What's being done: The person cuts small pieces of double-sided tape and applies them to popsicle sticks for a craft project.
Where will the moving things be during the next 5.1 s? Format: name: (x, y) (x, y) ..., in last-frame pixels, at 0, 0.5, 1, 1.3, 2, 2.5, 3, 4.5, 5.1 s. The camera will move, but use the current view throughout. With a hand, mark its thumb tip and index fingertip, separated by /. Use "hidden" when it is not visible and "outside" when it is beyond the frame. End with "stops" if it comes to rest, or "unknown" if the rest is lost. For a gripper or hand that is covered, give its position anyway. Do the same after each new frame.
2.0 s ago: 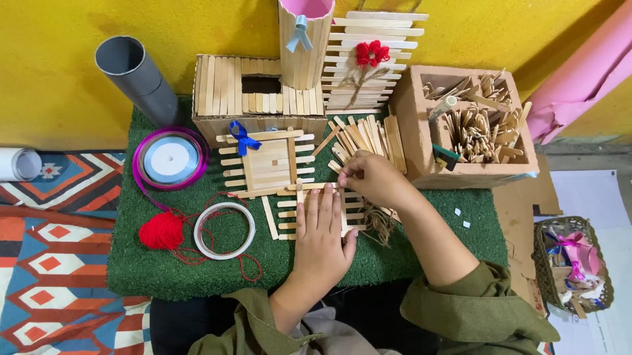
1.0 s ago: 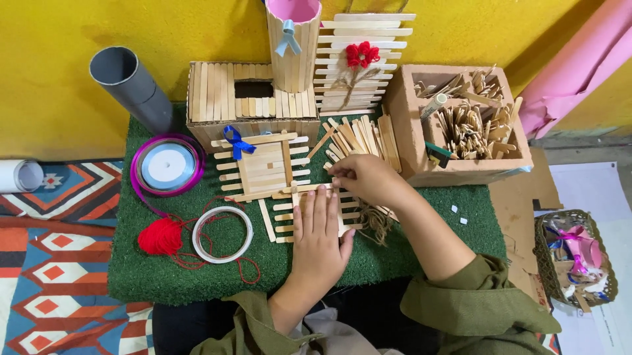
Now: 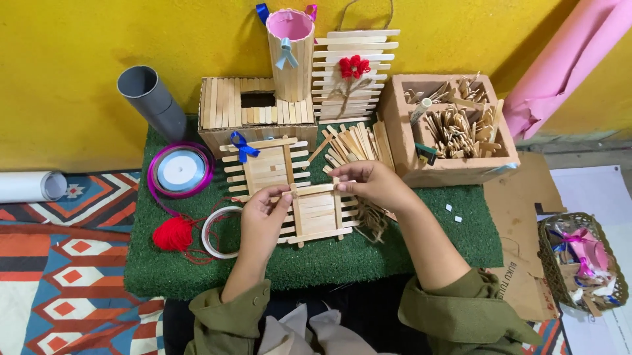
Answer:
small plain popsicle-stick frame: (317, 213) (313, 213) (308, 203) (313, 197) (299, 203) (297, 210) (310, 215) (300, 203) (297, 204)
left hand: (292, 197)/(290, 187) (294, 194)/(286, 184) (276, 187)/(274, 180) (286, 197)/(278, 199) (270, 191)/(265, 184) (270, 191)/(269, 185) (272, 200)/(274, 185) (289, 229)/(275, 214) (255, 248)/(238, 224)
right hand: (337, 192)/(330, 175) (337, 192)/(332, 179) (341, 202)/(335, 178) (340, 202)/(337, 183) (329, 220)/(328, 195) (328, 202)/(327, 184) (329, 189)/(330, 181) (327, 224)/(333, 204) (325, 218)/(333, 195)

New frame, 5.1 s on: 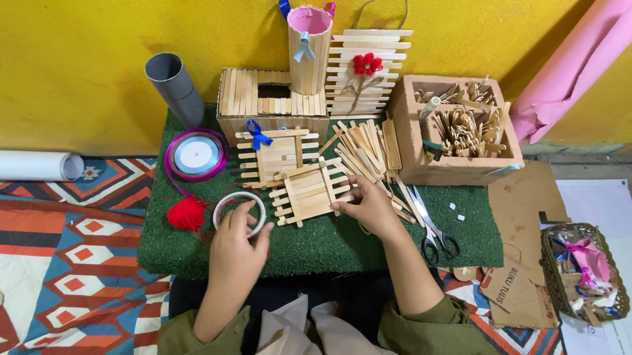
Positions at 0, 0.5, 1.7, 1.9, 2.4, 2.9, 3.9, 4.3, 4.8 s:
tangled bundle of jute twine: hidden (378, 212) (371, 216) (362, 214) (344, 202) (323, 188) (350, 187) stops
left hand: (268, 228)/(253, 205) (274, 233)/(266, 210) (348, 221)/(351, 220) (331, 213)/(336, 211) (292, 199)/(297, 196) (313, 199)/(302, 164) (318, 217)/(329, 217) (351, 235)/(353, 209) (359, 246)/(367, 232)
right hand: (335, 207)/(344, 185) (376, 216)/(378, 202) (402, 225)/(386, 207) (399, 222)/(390, 223) (465, 203)/(464, 196) (484, 218)/(487, 207) (398, 265)/(395, 258) (393, 260)/(388, 250) (430, 238)/(436, 229)

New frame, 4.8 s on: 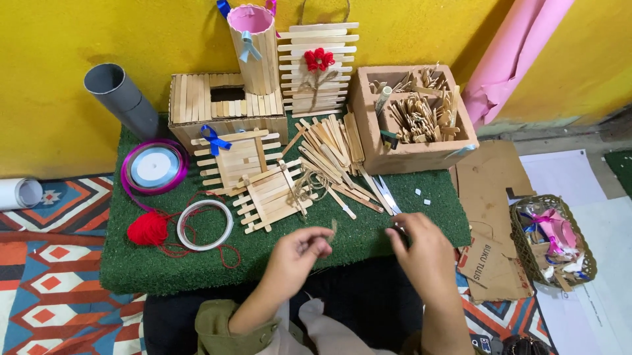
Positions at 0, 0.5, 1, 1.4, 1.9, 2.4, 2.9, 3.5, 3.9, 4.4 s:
black-handled scissors: (393, 208) (411, 230) (343, 279) (326, 260) (317, 250) (316, 251) (319, 252) (345, 239) (340, 246) (377, 245)
left hand: (324, 246)/(331, 231) (302, 230)/(304, 226) (300, 222)/(297, 217) (301, 232)/(300, 227) (306, 239)/(304, 234) (304, 238)/(302, 232) (303, 236)/(302, 230) (289, 228)/(288, 228) (321, 244)/(316, 240) (316, 239)/(318, 239)
right hand: (391, 231)/(397, 221) (422, 252)/(419, 231) (357, 333)/(340, 286) (318, 282)/(320, 266) (314, 276)/(317, 263) (312, 276)/(318, 266) (314, 277)/(320, 265) (373, 257)/(341, 261) (368, 265)/(336, 269) (423, 267)/(361, 269)

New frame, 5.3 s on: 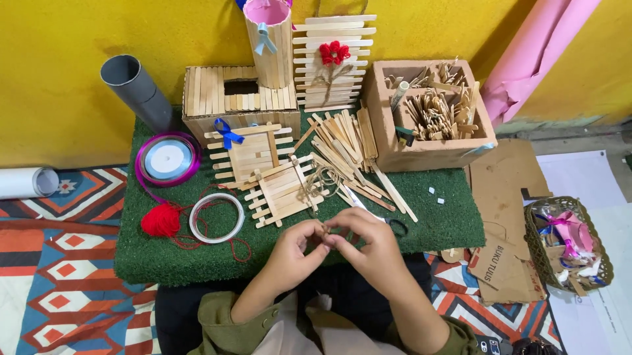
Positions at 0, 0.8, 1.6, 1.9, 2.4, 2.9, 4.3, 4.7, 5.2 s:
black-handled scissors: (367, 213) (367, 213) (367, 213) (367, 213) (367, 213) (367, 213) (372, 227) (343, 273) (326, 250)
short piece of jute twine: (326, 232) (324, 231) (331, 243) (334, 241) (333, 242) (329, 245) (300, 211) (300, 211) (303, 224)
left hand: (333, 248)/(330, 247) (326, 241)/(330, 236) (331, 243)/(337, 245) (332, 245)/(334, 251) (330, 244)/(337, 243) (333, 242)/(335, 246) (298, 215)/(299, 212) (294, 211)/(299, 203) (311, 224)/(315, 223)
right hand: (328, 237)/(325, 227) (329, 233)/(323, 221) (334, 229)/(331, 225) (336, 229)/(331, 224) (332, 229)/(329, 226) (329, 232)/(326, 227) (396, 252)/(385, 229) (351, 321)/(336, 280) (319, 275)/(308, 251)

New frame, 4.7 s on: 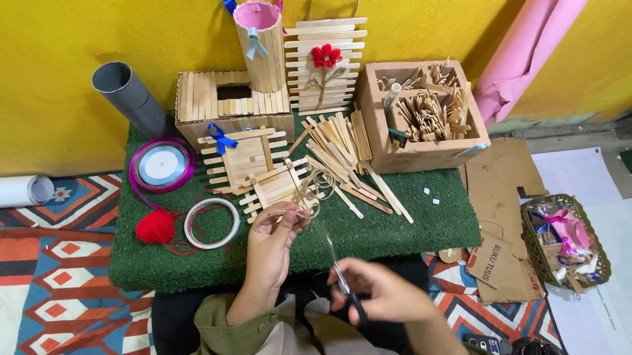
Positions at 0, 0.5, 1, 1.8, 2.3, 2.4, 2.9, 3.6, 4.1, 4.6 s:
tangled bundle of jute twine: (314, 184) (314, 184) (314, 184) (314, 184) (314, 184) (314, 184) (314, 184) (317, 183) (149, 216) (141, 218)
black-handled scissors: (339, 274) (321, 251) (324, 249) (329, 249) (357, 229) (359, 232) (359, 227) (377, 227) (379, 213) (369, 207)
left hand: (291, 214)/(295, 206) (308, 226)/(311, 225) (308, 227)/(308, 229) (305, 217)/(308, 219) (298, 209)/(301, 212) (311, 213)/(312, 214) (350, 242)/(342, 238) (313, 193)/(317, 194) (152, 218)/(148, 218) (146, 225)/(138, 229)
right hand: (349, 322)/(333, 281) (316, 277)/(305, 254) (314, 274)/(313, 261) (341, 276)/(316, 266) (388, 230)/(344, 209) (403, 235)/(343, 208) (397, 240)/(349, 213) (396, 252)/(365, 218) (377, 234)/(371, 211) (370, 231)/(386, 212)

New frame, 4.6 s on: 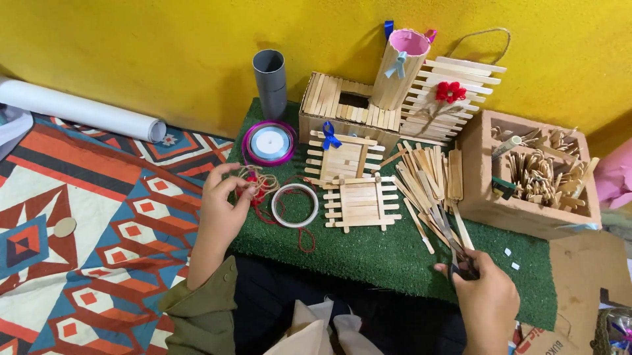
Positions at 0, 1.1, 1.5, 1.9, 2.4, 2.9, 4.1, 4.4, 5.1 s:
tangled bundle of jute twine: (256, 182) (267, 190) stops
black-handled scissors: (453, 247) (463, 245) (463, 245) (463, 245) (463, 245) (455, 240) (381, 238) (354, 235) (347, 229)
white double-sided tape roll: (294, 205) (294, 205) (294, 205) (294, 205) (294, 205) (300, 203) (314, 220) (317, 219) (323, 221)
short piece of jute twine: hidden (371, 265) (379, 251) (382, 249) (388, 243) (388, 243) hidden hidden hidden
short piece of jute twine: hidden hidden hidden (390, 258) (411, 253) (432, 248) hidden hidden hidden
left hand: (255, 189)/(248, 190) (367, 275)/(366, 271) (372, 258)/(373, 255) (377, 255)/(379, 254) (340, 224)/(337, 206) (305, 220)/(311, 199) (315, 232)/(320, 218) (316, 229)/(323, 214) (321, 232)/(330, 219)
right hand: (446, 270)/(469, 257) (384, 264)/(382, 260) (393, 248)/(397, 254) (400, 253)/(402, 250) (430, 243)/(425, 239) (453, 263)/(466, 254) (385, 266)/(390, 233) (375, 265)/(364, 232) (365, 254)/(363, 231)

